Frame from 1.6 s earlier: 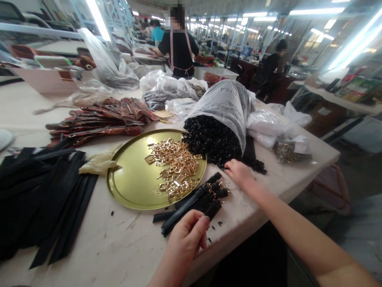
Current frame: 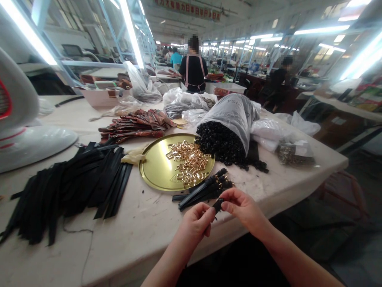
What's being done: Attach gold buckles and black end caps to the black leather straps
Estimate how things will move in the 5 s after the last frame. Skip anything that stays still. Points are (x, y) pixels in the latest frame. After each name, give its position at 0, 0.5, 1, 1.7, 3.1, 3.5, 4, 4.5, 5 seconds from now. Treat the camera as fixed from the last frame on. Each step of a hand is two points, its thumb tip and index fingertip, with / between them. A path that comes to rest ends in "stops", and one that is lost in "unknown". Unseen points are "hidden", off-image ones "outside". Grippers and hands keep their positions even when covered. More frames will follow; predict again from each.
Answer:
black strap with gold buckle: (216, 207) (213, 201) (214, 199) (219, 211) (217, 211) (219, 218) (222, 235) (212, 281) outside
left hand: (215, 208)/(211, 219) (213, 202)/(213, 210) (215, 202)/(217, 205) (217, 215)/(213, 219) (217, 216)/(221, 215) (220, 227)/(220, 221) (223, 242)/(223, 244) (222, 265)/(228, 261) (235, 286)/(235, 273)
right hand: (222, 205)/(221, 199) (221, 195)/(217, 191) (219, 195)/(217, 193) (221, 212)/(219, 212) (221, 205)/(227, 205) (225, 210)/(226, 207) (227, 230)/(228, 227) (231, 254)/(231, 247) outside/(241, 276)

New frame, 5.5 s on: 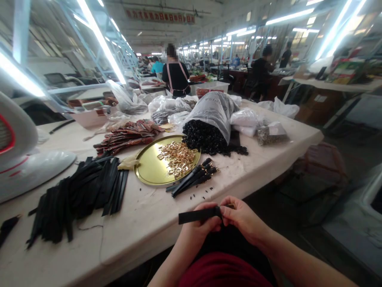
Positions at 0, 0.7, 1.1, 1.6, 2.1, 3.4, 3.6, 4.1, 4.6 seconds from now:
black strap with gold buckle: (202, 214) (212, 177) (205, 171) (201, 177) (188, 184) (182, 195) (190, 193) (200, 196) hidden
left hand: (219, 217)/(215, 206) (224, 177)/(222, 172) (216, 170)/(213, 166) (214, 175)/(211, 168) (203, 184)/(201, 175) (202, 206)/(202, 198) (197, 203)/(201, 198) (199, 199)/(202, 203) (194, 184)/(195, 178)
right hand: (220, 208)/(222, 208) (224, 167)/(224, 172) (214, 163)/(213, 166) (214, 166)/(212, 165) (205, 176)/(203, 175) (201, 188)/(201, 187) (202, 189)/(202, 184) (202, 203)/(194, 193) (206, 182)/(201, 170)

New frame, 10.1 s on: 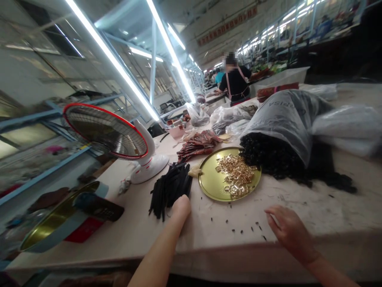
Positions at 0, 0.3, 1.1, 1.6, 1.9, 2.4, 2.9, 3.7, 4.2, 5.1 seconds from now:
handful of plain black straps: hidden (178, 220) (241, 201) (269, 225) (269, 223) (265, 194) (236, 214) (251, 243) (256, 235) (226, 216)
left hand: (191, 202)/(188, 199) (183, 209)/(185, 208) (235, 213)/(236, 205) (261, 217)/(271, 224) (263, 219)/(273, 227) (252, 215)/(271, 216) (235, 204)/(242, 204) (254, 225)/(260, 229) (256, 218)/(265, 225) (232, 207)/(231, 213)
right hand: (269, 218)/(266, 212) (269, 219)/(267, 212) (234, 209)/(232, 197) (260, 204)/(252, 201) (263, 201)/(255, 199) (268, 183)/(268, 177) (267, 235)/(265, 208) (253, 210)/(245, 214) (253, 204)/(256, 210) (275, 173)/(273, 175)

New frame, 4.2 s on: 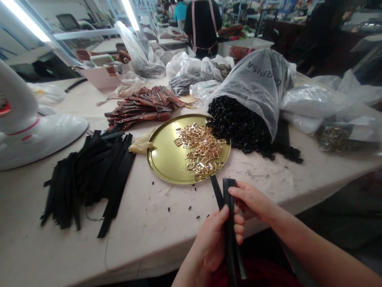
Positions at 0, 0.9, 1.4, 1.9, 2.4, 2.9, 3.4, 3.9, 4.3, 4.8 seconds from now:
handful of plain black straps: (230, 227) (193, 214) (206, 219) (206, 211) (208, 209) (208, 219) (212, 219) (185, 203) (184, 206) (186, 221)
small black loop cap: hidden hidden (239, 152) (235, 151) (224, 171) (225, 187) (223, 204) (193, 195) (190, 196) hidden
left hand: (229, 207)/(238, 211) (202, 201)/(199, 208) (218, 203)/(213, 207) (217, 198)/(213, 200) (218, 196)/(215, 198) (217, 207)/(215, 207) (220, 211)/(218, 209) (192, 197)/(191, 193) (189, 196)/(190, 193) (191, 207)/(192, 203)
right hand: (228, 191)/(230, 196) (249, 151)/(245, 152) (245, 157)/(244, 158) (236, 158)/(235, 159) (228, 175)/(227, 168) (231, 185)/(230, 186) (221, 215)/(221, 206) (184, 178)/(180, 165) (200, 162)/(199, 161) (210, 160)/(212, 161)

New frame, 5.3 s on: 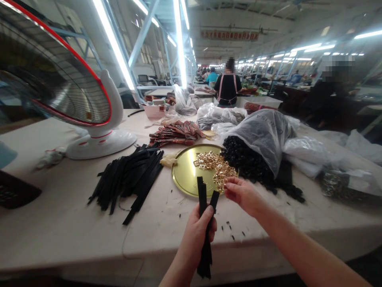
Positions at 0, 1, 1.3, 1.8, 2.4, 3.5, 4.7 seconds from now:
handful of plain black straps: (205, 223) (212, 216) (216, 213) (219, 227) (216, 227) (215, 228) (216, 222)
gold buckle: (224, 187) (226, 197) (225, 197) (228, 218) (225, 217) stops
left hand: (213, 206)/(212, 209) (218, 202)/(217, 203) (223, 212)/(221, 210) (229, 219)/(228, 221) (225, 217)/(226, 218) (228, 219)/(225, 225) (228, 221)/(225, 222)
right hand: (226, 184)/(225, 182) (226, 198)/(222, 200) (227, 200)/(221, 196) (229, 211)/(229, 215) (226, 212)/(224, 214) (228, 213)/(228, 220) (224, 212)/(223, 216)

